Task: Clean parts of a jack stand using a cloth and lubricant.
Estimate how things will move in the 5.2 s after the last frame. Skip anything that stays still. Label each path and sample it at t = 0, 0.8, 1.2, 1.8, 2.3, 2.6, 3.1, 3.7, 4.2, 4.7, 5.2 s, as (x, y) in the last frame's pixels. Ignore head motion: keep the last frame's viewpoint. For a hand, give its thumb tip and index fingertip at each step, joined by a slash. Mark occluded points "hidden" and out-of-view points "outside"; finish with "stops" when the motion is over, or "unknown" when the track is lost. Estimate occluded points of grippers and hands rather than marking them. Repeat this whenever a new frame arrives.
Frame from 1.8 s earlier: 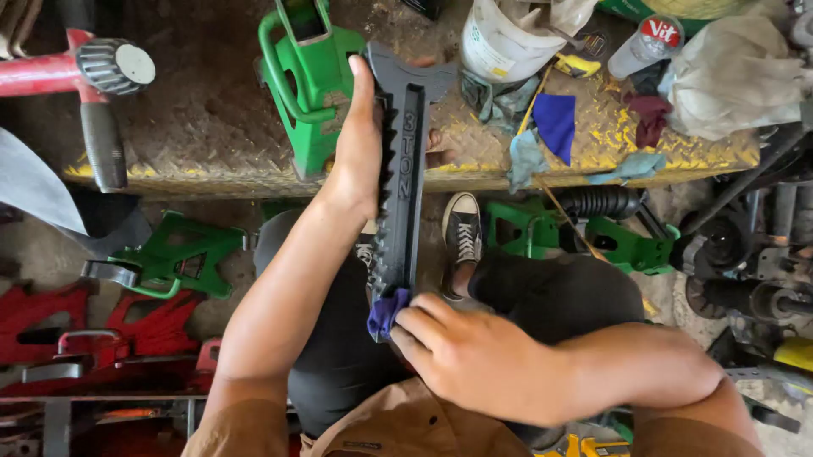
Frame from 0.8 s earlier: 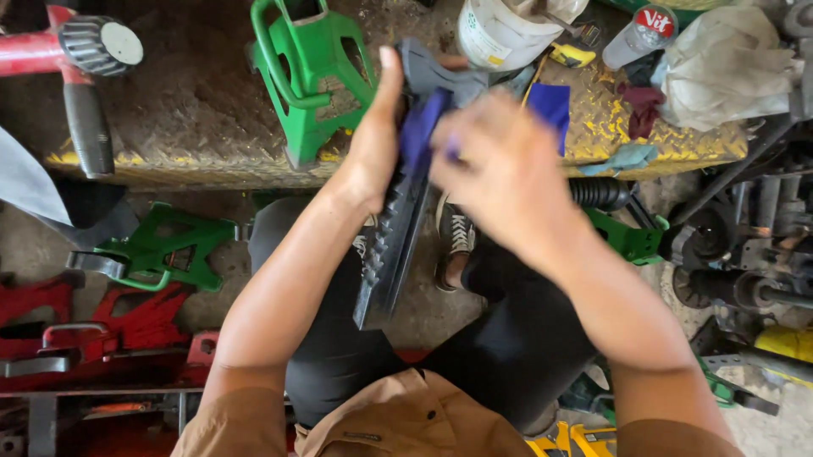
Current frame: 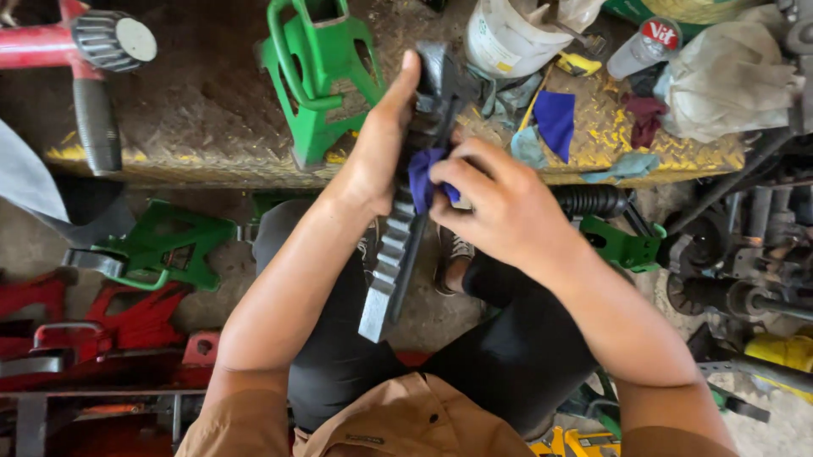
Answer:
dark grey toothed ratchet bar: (409, 201) (423, 195) (438, 202) (435, 192) (452, 185) (452, 164) (431, 144) (427, 141) (413, 121) (421, 137) (405, 133)
crumpled purple-blue cloth: (427, 176) (428, 160) (453, 142) (457, 127) (481, 145) (495, 138) (467, 131) (435, 134) (417, 153) (455, 143) (465, 193)
left hand: (406, 55)/(451, 119) (400, 49)/(435, 102) (430, 77)/(427, 57) (403, 59)/(447, 95) (443, 75)/(457, 71) (464, 82)/(461, 63) (396, 38)/(420, 36) (369, 28)/(395, 5) (336, 13)/(407, 2) (327, 34)/(391, 18) (301, 16)/(356, 56)
right hand: (438, 203)/(436, 178) (434, 212)/(424, 192) (448, 154)/(444, 132) (450, 135)/(448, 126) (457, 135)/(469, 120) (471, 131)/(475, 113) (454, 141)/(457, 127) (451, 151)/(446, 137) (437, 186)/(422, 172) (468, 156)/(464, 141) (467, 216)/(487, 228)

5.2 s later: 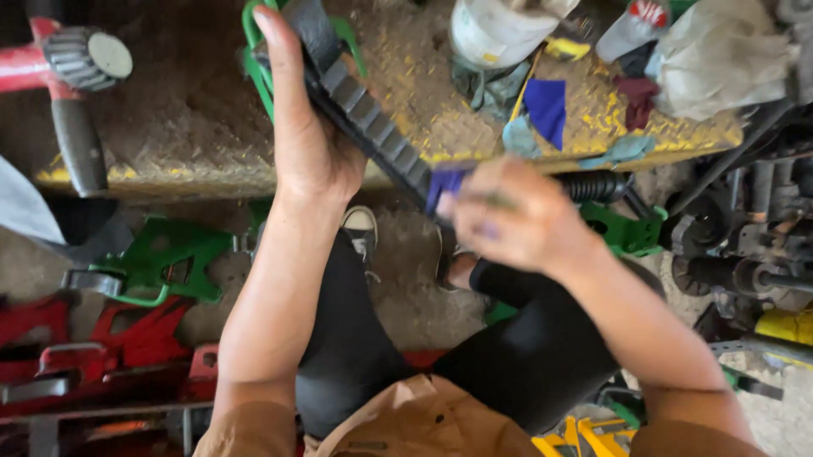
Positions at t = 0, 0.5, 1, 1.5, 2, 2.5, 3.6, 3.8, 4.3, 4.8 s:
dark grey toothed ratchet bar: (379, 137) (360, 130) (358, 127) (322, 124) (329, 125) (408, 178) (460, 219) (466, 238) (461, 197) (447, 163)
crumpled purple-blue cloth: (446, 193) (454, 247) (525, 206) (452, 282) (413, 289) (471, 184) (553, 104) (548, 137) (577, 85) (533, 252)
left hand: (259, 26)/(322, 62) (205, 10)/(315, 73) (211, 82)/(334, 59) (213, 25)/(303, 64) (231, 26)/(320, 77) (354, 40)/(411, 97) (479, 130)/(487, 197) (495, 174)/(497, 208) (459, 96)/(492, 128) (377, 95)/(428, 100)
right hand: (450, 216)/(470, 228) (467, 269)/(462, 266) (552, 220)/(533, 203) (466, 318)/(449, 302) (446, 324)/(395, 296) (483, 206)/(491, 183) (568, 91)/(560, 80) (523, 140)/(536, 110) (601, 69)/(610, 54) (519, 281)/(533, 260)

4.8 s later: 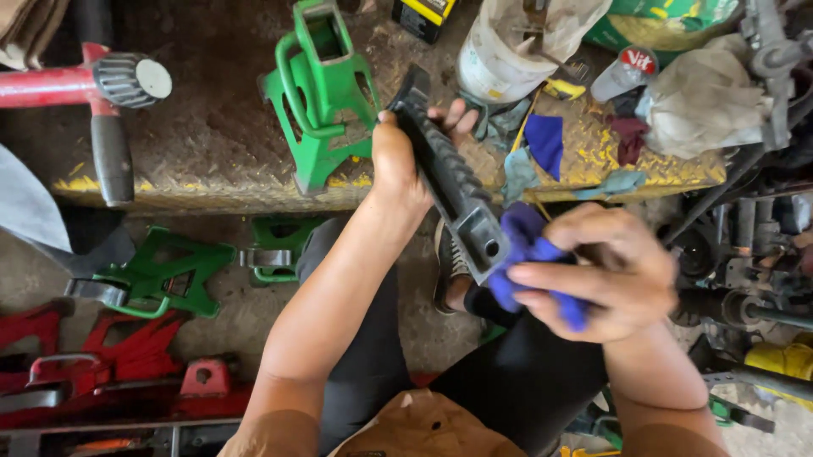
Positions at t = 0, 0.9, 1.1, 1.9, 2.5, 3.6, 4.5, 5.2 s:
dark grey toothed ratchet bar: (447, 178) (443, 174) (440, 169) (432, 164) (450, 197) (449, 202) (444, 193) (424, 157)
crumpled purple-blue cloth: (531, 260) (567, 253) (534, 253) (479, 302) (462, 191) (447, 130) (445, 160) (496, 304)
left hand: (380, 112)/(429, 118) (362, 109)/(411, 115) (362, 110)/(415, 118) (383, 64)/(430, 98) (410, 94)/(458, 129) (404, 105)/(452, 107) (411, 101)/(433, 84) (361, 62)/(409, 68)
right hand: (518, 288)/(531, 267) (538, 266)/(567, 232) (519, 270)/(519, 235) (511, 318)/(473, 297) (471, 197)/(460, 167) (462, 147)/(454, 114) (467, 173)/(445, 149) (530, 316)/(500, 298)

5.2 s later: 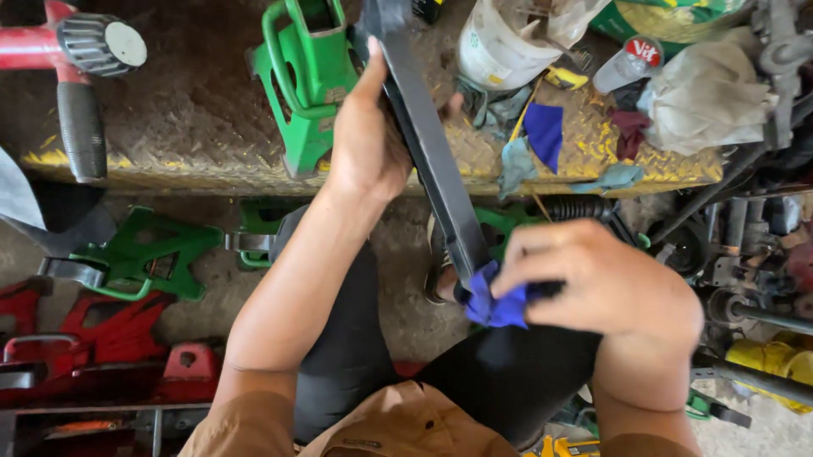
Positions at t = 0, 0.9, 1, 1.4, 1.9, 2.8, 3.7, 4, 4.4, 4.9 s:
dark grey toothed ratchet bar: (429, 146) (452, 142) (449, 145) (408, 144) (472, 199) (478, 219) (489, 191) (450, 168) (450, 207) (452, 201)
crumpled purple-blue cloth: (495, 298) (502, 240) (497, 254) (475, 238) (503, 178) (499, 191) (582, 126) (533, 126) (455, 159) (460, 179)
left hand: (370, 42)/(420, 52) (402, 59)/(435, 72) (402, 99)/(443, 83) (304, 98)/(416, 125) (448, 153)/(476, 120) (460, 201)/(484, 149) (499, 245)/(469, 159) (409, 147)/(421, 95) (390, 135)/(437, 97) (419, 174)/(432, 77)
right hand: (529, 312)/(500, 292) (493, 259)/(513, 197) (489, 273)/(507, 212) (472, 264)/(486, 219) (491, 186)/(511, 159) (495, 194)/(524, 164) (601, 129)/(613, 120) (542, 133)/(555, 115) (459, 169)/(467, 142) (456, 186)/(474, 162)

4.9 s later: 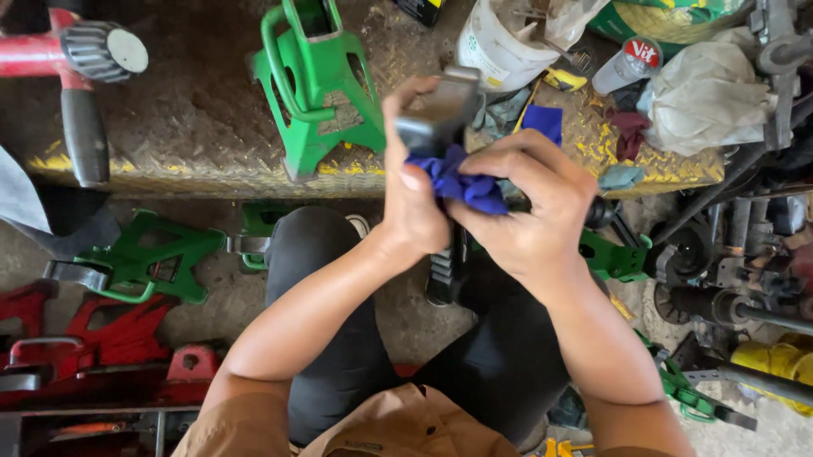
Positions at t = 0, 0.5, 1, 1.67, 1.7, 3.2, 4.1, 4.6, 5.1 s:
dark grey toothed ratchet bar: (448, 203) (446, 198) (435, 192) (349, 218) (335, 211) (369, 153) (452, 110) (456, 108) (446, 139)
crumpled purple-blue cloth: (457, 180) (490, 138) (452, 151) (414, 268) (411, 279) (421, 195) hidden hidden (382, 97)
green jack stand base: (318, 89) (318, 89) (318, 89) hidden hidden hidden (338, 102) (344, 99) (308, 93)
left hand: (414, 177)/(427, 79) (383, 118)/(466, 96) (351, 90)/(442, 58) (300, 76)/(443, 94) (287, 73)/(434, 93) (403, 136)/(306, 88) (368, 46)/(318, 13) (360, 42)/(307, 8) (365, 129)/(269, 60)
right hand: (453, 188)/(471, 163) (493, 152)/(495, 148) (457, 151)/(468, 134) (431, 279)/(416, 248) (434, 303)/(413, 268) (404, 215)/(394, 158) (431, 129)/(474, 121) (443, 129)/(476, 116) (397, 72)/(384, 70)

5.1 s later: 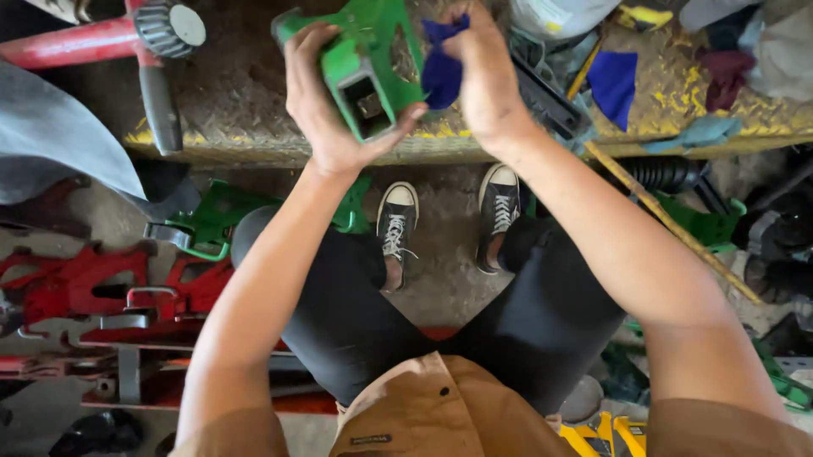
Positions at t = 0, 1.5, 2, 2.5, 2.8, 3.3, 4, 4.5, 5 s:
crumpled purple-blue cloth: (442, 66) (497, 24) (421, 89) (385, 112) (393, 148) (377, 177) (433, 145) (462, 39) (401, 116)
green jack stand base: (366, 61) (418, 129) (407, 132) (395, 125) (396, 147) (449, 196) (475, 201) (462, 125) (417, 171)
left hand: (421, 99)/(330, 28) (371, 203)/(321, 121) (343, 182)/(300, 112) (352, 173)/(302, 115) (303, 147)/(296, 72) (370, 84)/(430, 55) (395, 83)/(472, 56) outside (401, 28)/(476, 14)
right hand: (458, 39)/(446, 37) (532, 109)/(492, 50) (450, 138)/(432, 122) (428, 153)/(403, 125) (430, 168)/(407, 141) (432, 207)/(391, 180) (474, 169)/(443, 138) (524, 107)/(472, 46) (448, 145)/(400, 107)

